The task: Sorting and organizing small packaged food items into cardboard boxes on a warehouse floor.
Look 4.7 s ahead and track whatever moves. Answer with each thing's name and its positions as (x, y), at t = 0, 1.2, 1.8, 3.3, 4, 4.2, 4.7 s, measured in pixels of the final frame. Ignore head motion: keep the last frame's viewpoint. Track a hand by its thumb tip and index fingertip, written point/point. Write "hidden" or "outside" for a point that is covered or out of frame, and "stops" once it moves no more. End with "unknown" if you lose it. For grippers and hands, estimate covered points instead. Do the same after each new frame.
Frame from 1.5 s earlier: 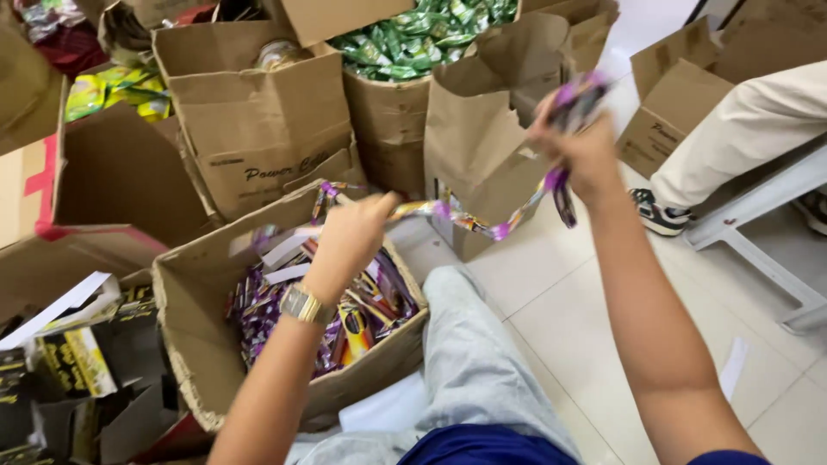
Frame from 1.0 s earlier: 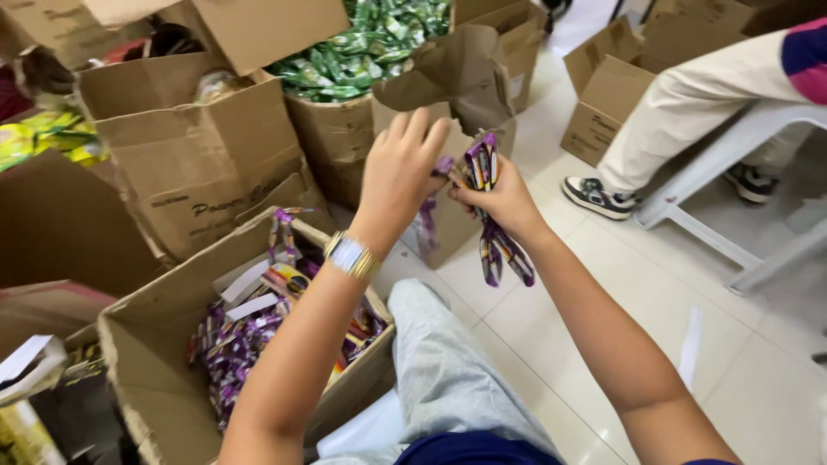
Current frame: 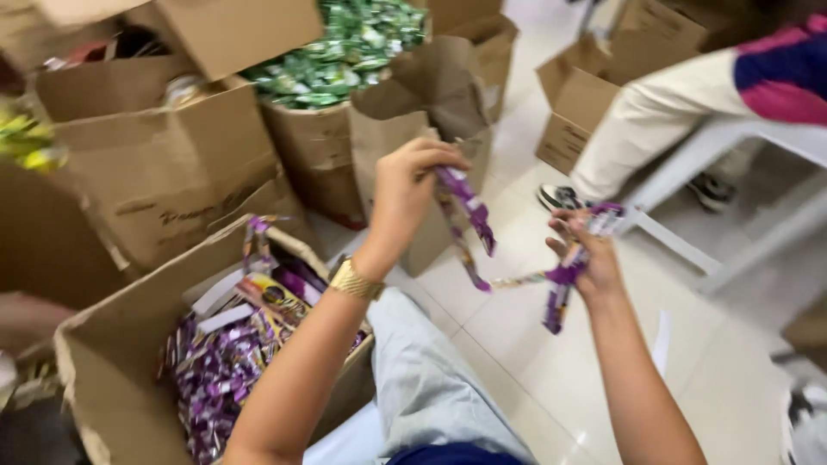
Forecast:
purple sachet strip: (543, 269) (449, 259) (448, 312) (451, 383) (436, 376) (440, 362) (439, 355)
yellow and orange printed pouch: (284, 307) (284, 307) (284, 307) (286, 335) (269, 337) (259, 340) (249, 349)
left hand: (423, 183)/(456, 159) (460, 327)/(414, 261) (456, 343)/(452, 348) (327, 351)/(321, 355) (326, 340)/(329, 338) (326, 340)/(321, 341) (302, 366)/(292, 353)
right hand: (566, 228)/(565, 217) (436, 232)/(446, 206) (431, 310)/(422, 307) (426, 388)/(422, 345) (426, 389)/(413, 353) (433, 361)/(428, 335) (423, 355)/(412, 328)

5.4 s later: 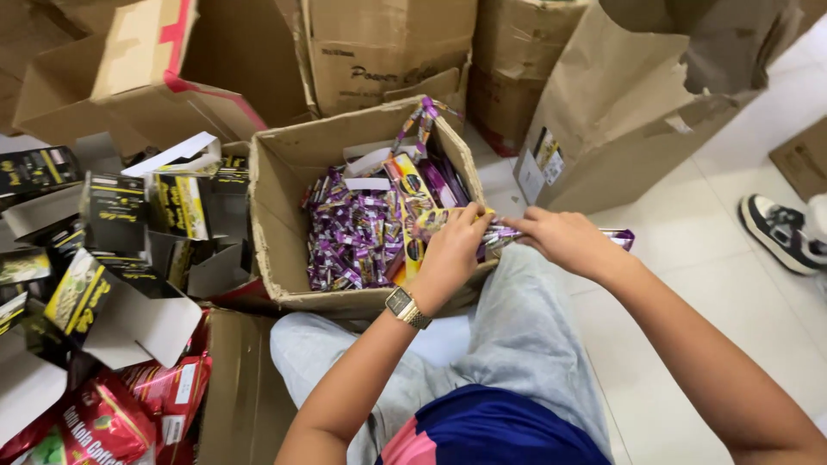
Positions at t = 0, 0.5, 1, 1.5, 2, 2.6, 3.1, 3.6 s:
purple sachet strip: (549, 236) (574, 278) (570, 288) hidden hidden hidden hidden hidden
yellow and orange printed pouch: (446, 222) (454, 248) (485, 253) (467, 225) (409, 191) (416, 207) (339, 168) (339, 168)
purple sachet strip: hidden hidden hidden hidden hidden (318, 222) (189, 133) (284, 165)
left hand: (474, 246)/(493, 220) (528, 280)/(534, 252) (537, 289)/(547, 257) (534, 281)/(547, 249) (379, 235)/(377, 222) (316, 220)/(312, 216) (138, 23)/(119, 31) (132, 54)/(135, 65)
right hand: (518, 247)/(503, 227) (539, 274)/(544, 255) (589, 314)/(593, 281) (537, 284)/(548, 253) (446, 234)/(458, 217) (445, 250)/(459, 212) (264, 144)/(265, 100) (336, 178)/(331, 174)

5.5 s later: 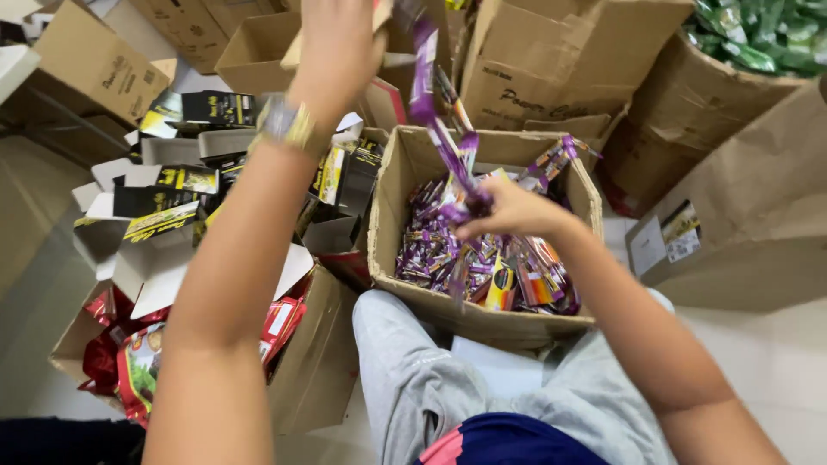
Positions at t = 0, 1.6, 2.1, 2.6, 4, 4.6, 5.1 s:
purple sachet strip: (452, 155) hidden hidden (751, 169) (441, 151) (482, 149) (486, 241)
left hand: (394, 26)/(379, 28) (428, 241)/(464, 245) (525, 152)/(488, 114) (543, 221)/(557, 199) outside/(448, 23) (445, 61)/(466, 82) (460, 132)/(469, 161)

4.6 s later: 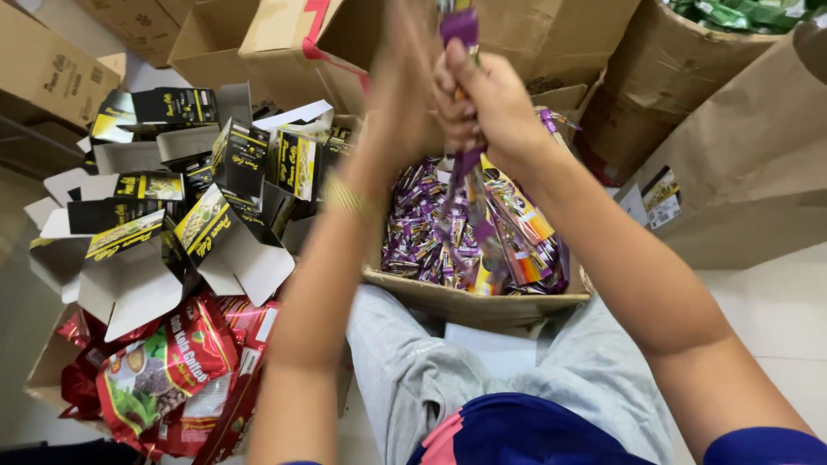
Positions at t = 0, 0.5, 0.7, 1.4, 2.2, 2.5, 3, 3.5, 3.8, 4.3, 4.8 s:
purple sachet strip: (463, 129) (475, 223) (477, 184) (489, 230) (565, 137) (630, 230) (527, 201) (692, 163) (604, 218) (518, 232) (556, 252)
left hand: (416, 39)/(440, 60) (440, 113)/(452, 142) (435, 133)/(459, 149) (500, 230)/(504, 238) (508, 221)/(504, 206) (465, 207)/(471, 195) (512, 201)/(519, 158) (499, 274)/(504, 252) (500, 225)/(516, 200) (489, 232)/(471, 247) (481, 226)/(507, 191)
right hand: (458, 52)/(454, 98) (481, 172)/(456, 198) (466, 179)/(474, 199) (458, 203)/(478, 187) (677, 42)/(606, 88) (665, 136)/(688, 103) (509, 237)/(517, 211) outside/(772, 120) (583, 217)/(596, 186) (503, 239)/(509, 211) (542, 248)/(542, 232)

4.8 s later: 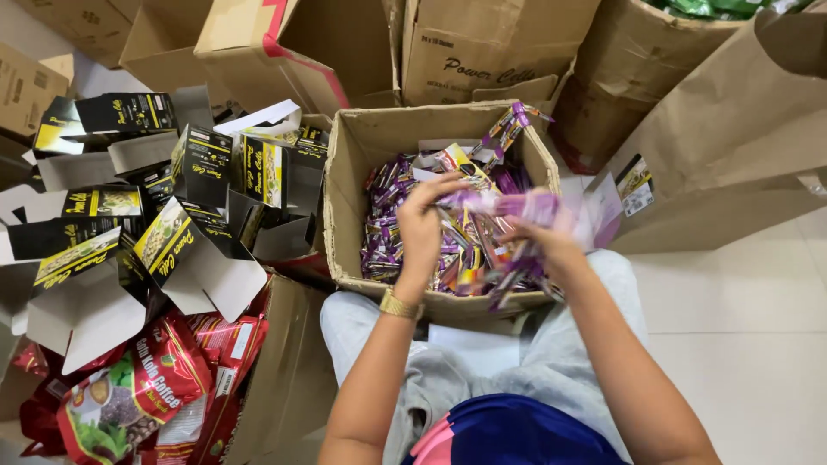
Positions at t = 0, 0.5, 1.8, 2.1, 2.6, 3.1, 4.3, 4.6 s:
yellow and orange printed pouch: (473, 176) (473, 176) (473, 176) (473, 176) (473, 176) (518, 181) (497, 155) (474, 147)
purple sachet strip: (514, 232) (492, 232) (600, 228) (621, 254) (712, 269) (637, 359) (536, 239) (515, 239)
left hand: (440, 211)/(464, 174) (423, 192)/(440, 182) (595, 304)/(591, 290) (612, 310)/(616, 312) (570, 288)/(563, 273) (515, 240)/(523, 229) (479, 230)/(494, 214) (481, 233)/(494, 212)
right hand: (501, 230)/(501, 214) (489, 224)/(490, 204) (613, 186)/(629, 179) (651, 207)/(645, 190) (670, 252)/(683, 259) (590, 357)/(635, 309) (525, 233)/(523, 229) (504, 229)/(504, 223)

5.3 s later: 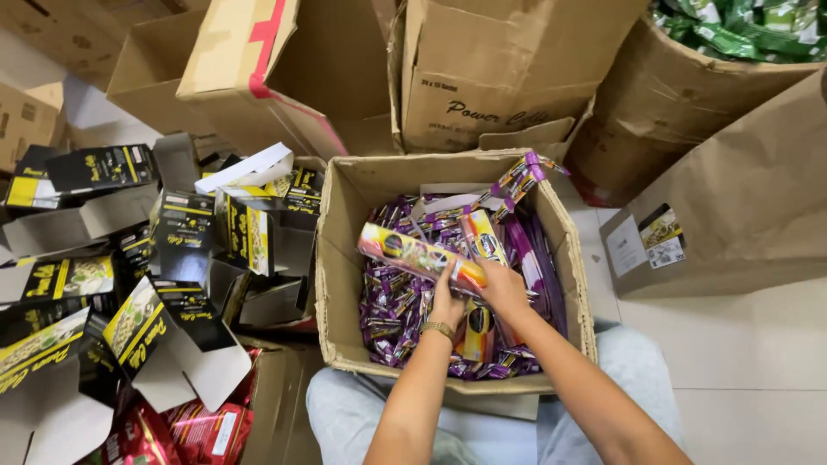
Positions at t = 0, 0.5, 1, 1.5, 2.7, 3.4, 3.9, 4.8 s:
yellow and orange printed pouch: (420, 256) (413, 255) (441, 273) (476, 258) (355, 198) (353, 215) (353, 215) hidden
purple sachet strip: hidden hidden hidden hidden hidden hidden (450, 310) (453, 122)
left hand: (455, 261)/(462, 260) (442, 256)/(451, 254) (465, 263)/(475, 262) (461, 266)/(485, 260) (385, 211)/(342, 205) (394, 288)/(392, 260) (360, 350)/(361, 330) (345, 154)/(345, 161)
right hand: (470, 281)/(475, 261) (497, 308)/(496, 272) (496, 293)/(502, 265) (475, 305)/(475, 295) (444, 266)/(436, 269) (403, 289)/(398, 289) (468, 340)/(469, 336) (459, 166)/(461, 144)

